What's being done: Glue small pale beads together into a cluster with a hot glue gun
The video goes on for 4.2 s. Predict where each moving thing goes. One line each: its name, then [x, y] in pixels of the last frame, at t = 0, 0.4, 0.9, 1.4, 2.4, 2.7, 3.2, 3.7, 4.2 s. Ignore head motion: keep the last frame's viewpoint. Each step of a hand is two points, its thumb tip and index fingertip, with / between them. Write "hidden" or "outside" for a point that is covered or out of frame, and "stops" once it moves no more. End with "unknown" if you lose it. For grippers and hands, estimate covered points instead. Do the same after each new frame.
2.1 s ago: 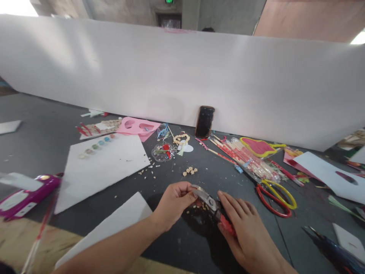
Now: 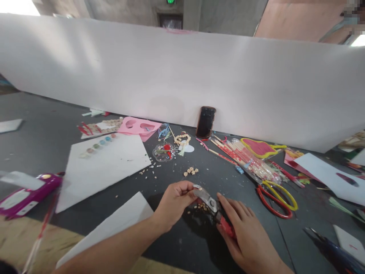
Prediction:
red-handled pruning shears: [218, 215] [218, 217] [218, 217] [218, 218] [218, 217] [218, 217] [217, 215] [218, 218] [230, 205]
right hand: [223, 222]/[217, 194] [224, 224]/[216, 197] [223, 223]/[216, 197] [222, 225]/[215, 200] [220, 224]/[215, 198] [220, 224]/[215, 200] [219, 223]/[216, 196] [222, 226]/[215, 200] [228, 212]/[227, 190]

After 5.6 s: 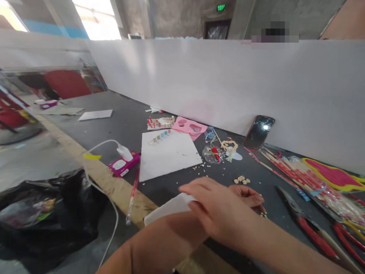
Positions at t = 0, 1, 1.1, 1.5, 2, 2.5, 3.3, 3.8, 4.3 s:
pile of small pale wooden beads: [263, 215] [263, 215] [263, 215] [271, 221] [270, 223] [269, 224] [267, 224] [268, 223] [272, 227]
right hand: [194, 201]/[183, 193] [256, 186]/[246, 183] [289, 203]/[281, 198] [282, 230]/[272, 225] [293, 230]/[282, 224] [307, 233]/[293, 221] [279, 235]/[265, 219] [278, 234]/[264, 218] [308, 233]/[294, 221]

